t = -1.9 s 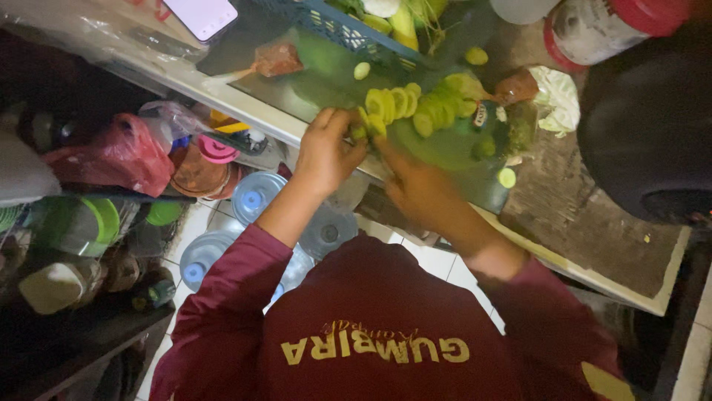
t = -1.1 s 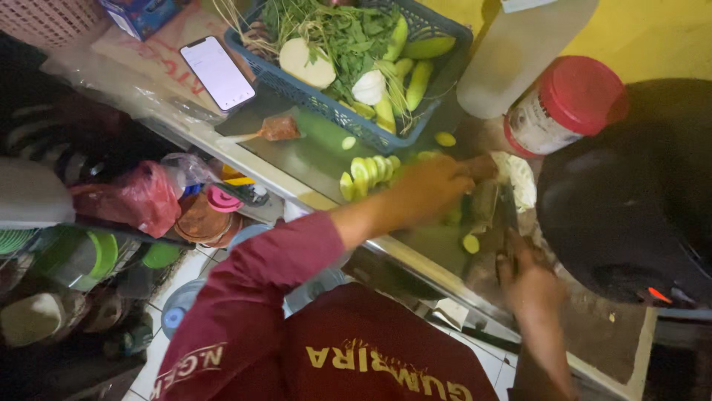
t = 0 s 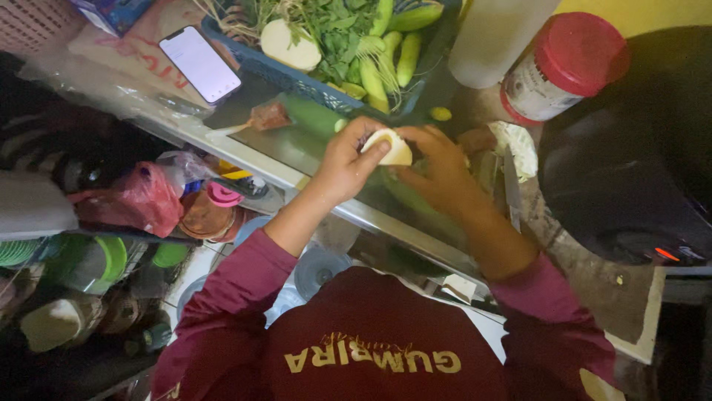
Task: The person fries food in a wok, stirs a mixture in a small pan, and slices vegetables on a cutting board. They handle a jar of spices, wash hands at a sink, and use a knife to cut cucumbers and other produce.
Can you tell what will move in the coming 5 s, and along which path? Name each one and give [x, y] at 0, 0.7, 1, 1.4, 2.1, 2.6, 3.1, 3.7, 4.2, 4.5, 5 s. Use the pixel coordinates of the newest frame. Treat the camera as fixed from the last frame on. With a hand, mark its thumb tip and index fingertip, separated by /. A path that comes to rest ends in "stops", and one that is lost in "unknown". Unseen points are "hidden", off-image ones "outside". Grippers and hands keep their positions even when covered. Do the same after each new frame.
small cabbage wedge: [387, 147] [375, 159] [390, 172] [403, 174] [402, 183] [412, 188] [389, 169] [410, 173] [405, 184] stops
left hand: [388, 146]/[383, 134] [395, 174]/[392, 147] [385, 192]/[395, 142] [375, 194]/[397, 161] [399, 182]/[399, 180] [408, 190]/[410, 183] [388, 165]/[396, 156] [402, 191]/[408, 159] [395, 192]/[405, 174] [398, 185]/[409, 169] [405, 185]/[412, 167]
right hand: [395, 171]/[398, 135] [391, 186]/[389, 158] [389, 183]/[387, 150] [423, 159]/[421, 150] [422, 205]/[421, 174] [430, 190]/[425, 173] [462, 168]/[459, 159] [424, 184]/[423, 165] [424, 192]/[423, 178] [426, 194]/[426, 181] [428, 180]/[423, 171]

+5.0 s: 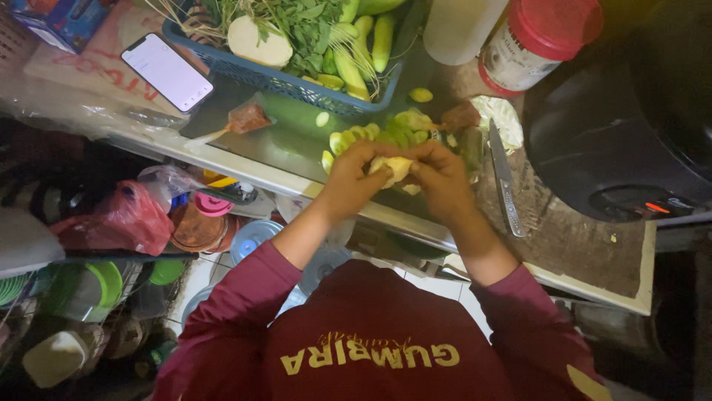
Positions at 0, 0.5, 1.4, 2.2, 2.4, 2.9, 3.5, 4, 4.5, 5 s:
kitchen knife: [504, 178] [504, 178] [504, 178] [504, 178] [504, 178] [504, 178] [504, 178] [504, 178] [519, 189] [468, 168]
small cabbage wedge: [392, 168] [384, 163] [411, 168] [415, 168] [412, 171] [416, 134] [373, 133] hidden hidden hidden
large cabbage chunk: [259, 42] [259, 42] [259, 42] [259, 42] [259, 42] [259, 42] [259, 42] [271, 46] [274, 43] [279, 131]
left hand: [389, 169]/[394, 151] [389, 159]/[390, 139] [400, 175]/[411, 145] [393, 170]/[413, 153] [397, 175]/[411, 154] [412, 147]/[419, 123] [372, 133]/[377, 115] [297, 67]/[265, 46] [274, 79]/outside [235, 96]/[298, 91]
right hand: [411, 162]/[406, 154] [443, 144]/[438, 132] [429, 169]/[420, 163] [427, 173]/[426, 171] [421, 176]/[424, 172] [422, 145]/[428, 142] [486, 158]/[480, 150] [522, 181]/[520, 169] [515, 216]/[527, 188] [461, 205]/[473, 171]

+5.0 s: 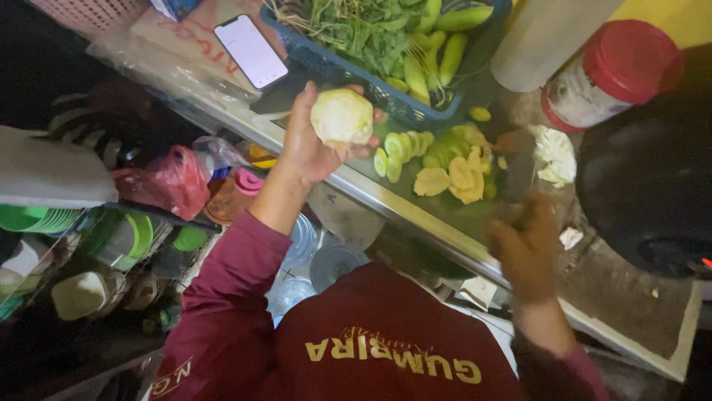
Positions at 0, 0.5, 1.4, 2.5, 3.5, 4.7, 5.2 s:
kitchen knife: [521, 184] [441, 133] [463, 116] [385, 149] [494, 100] [346, 138] [340, 128]
large cabbage chunk: [342, 117] [387, 160] [393, 176] [370, 169] [265, 200] [353, 143] [356, 142]
left hand: [306, 79]/[362, 87] [374, 154]/[369, 120] [388, 189]/[387, 162] [384, 182]/[363, 154] [277, 192]/[268, 179] [362, 155]/[344, 136] [365, 163]/[350, 139]
right hand: [496, 227]/[515, 196] [396, 190]/[412, 162] [423, 166]/[418, 163] [392, 185]/[394, 182] [533, 118]/[536, 107] [390, 179]/[396, 159] [388, 182]/[402, 173]

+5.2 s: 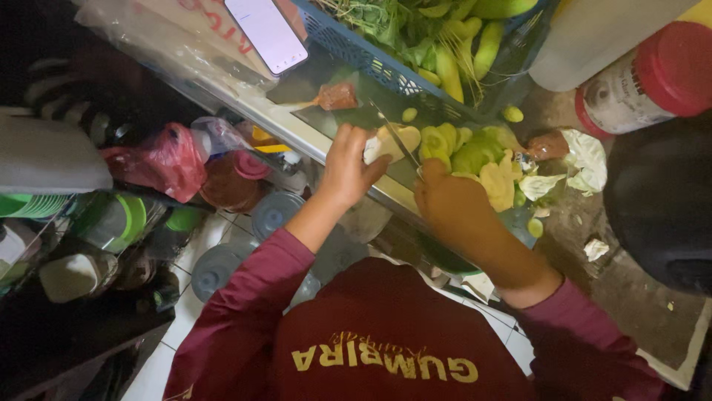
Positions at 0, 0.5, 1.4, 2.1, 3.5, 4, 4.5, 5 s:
kitchen knife: [400, 145] [392, 141] hidden [575, 136] [571, 141] [581, 138] [575, 134] [577, 150]
large cabbage chunk: [388, 143] [390, 140] [352, 118] [368, 134] stops
left hand: [388, 160]/[373, 134] [388, 158]/[370, 137] [361, 118]/[335, 96] [379, 137]/[361, 112] stops
right hand: [415, 184]/[429, 175] [408, 176]/[417, 165] [460, 209]/[464, 208] [552, 170]/[565, 148] [547, 158]/[572, 124] [550, 160]/[578, 123] [544, 162]/[579, 121] [552, 152]/[591, 111]

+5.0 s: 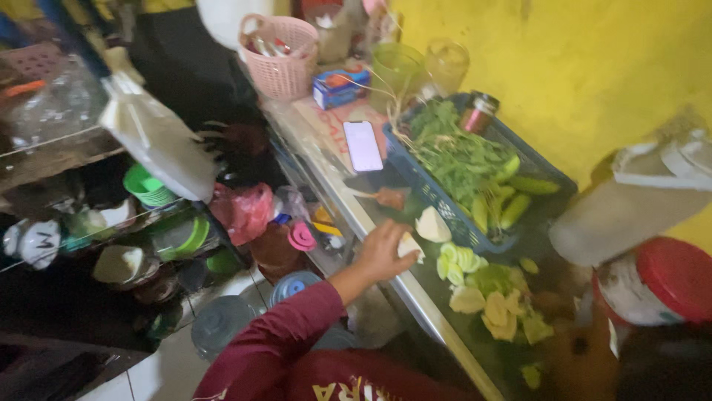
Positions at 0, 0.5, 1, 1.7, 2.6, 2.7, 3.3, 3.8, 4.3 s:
kitchen knife: [584, 328] [585, 345] stops
large cabbage chunk: [408, 247] [391, 240] [384, 298] [416, 255] [415, 259] [415, 258] [415, 256] [389, 278] [373, 289]
left hand: [416, 254]/[408, 230] [390, 251]/[382, 227] [381, 307]/[392, 285] [417, 262]/[418, 239] [415, 267]/[415, 243] [414, 267]/[415, 243] [415, 265]/[417, 241] [384, 283]/[396, 263] [378, 301]/[386, 276]
right hand: [564, 326]/[605, 301] [456, 306]/[472, 277] [398, 310]/[400, 296] [480, 371]/[480, 355] [480, 369]/[483, 351] [480, 365]/[484, 354] [472, 361]/[476, 355] [402, 294]/[404, 270] [376, 303]/[380, 285]

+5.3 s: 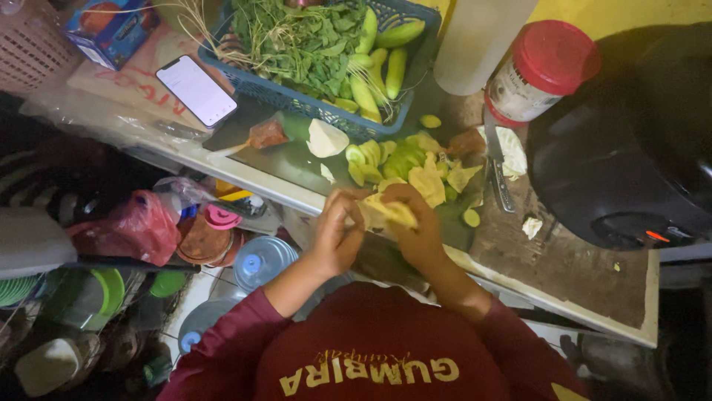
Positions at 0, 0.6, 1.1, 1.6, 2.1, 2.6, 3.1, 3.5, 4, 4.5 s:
large cabbage chunk: [386, 212] [385, 222] [415, 241] [390, 200] [368, 205] [358, 173] [346, 181] [346, 181] hidden hidden
cabbage core piece: hidden hidden [345, 260] [355, 70] [344, 83] [344, 83] [344, 83] [344, 83] hidden hidden
left hand: [359, 225]/[363, 219] [375, 231]/[372, 210] [337, 257]/[363, 259] [371, 146]/[369, 132] [354, 195]/[357, 185] [337, 171]/[333, 162] [324, 163]/[314, 146] [308, 202]/[298, 189] [275, 342]/[263, 339] outside
right hand: [386, 223]/[388, 204] [389, 220]/[384, 211] [401, 256]/[391, 236] [394, 218]/[383, 182] [375, 215]/[365, 190] [369, 169]/[375, 165] [384, 176]/[374, 146] [472, 140]/[465, 129] [305, 193]/[287, 179] outside

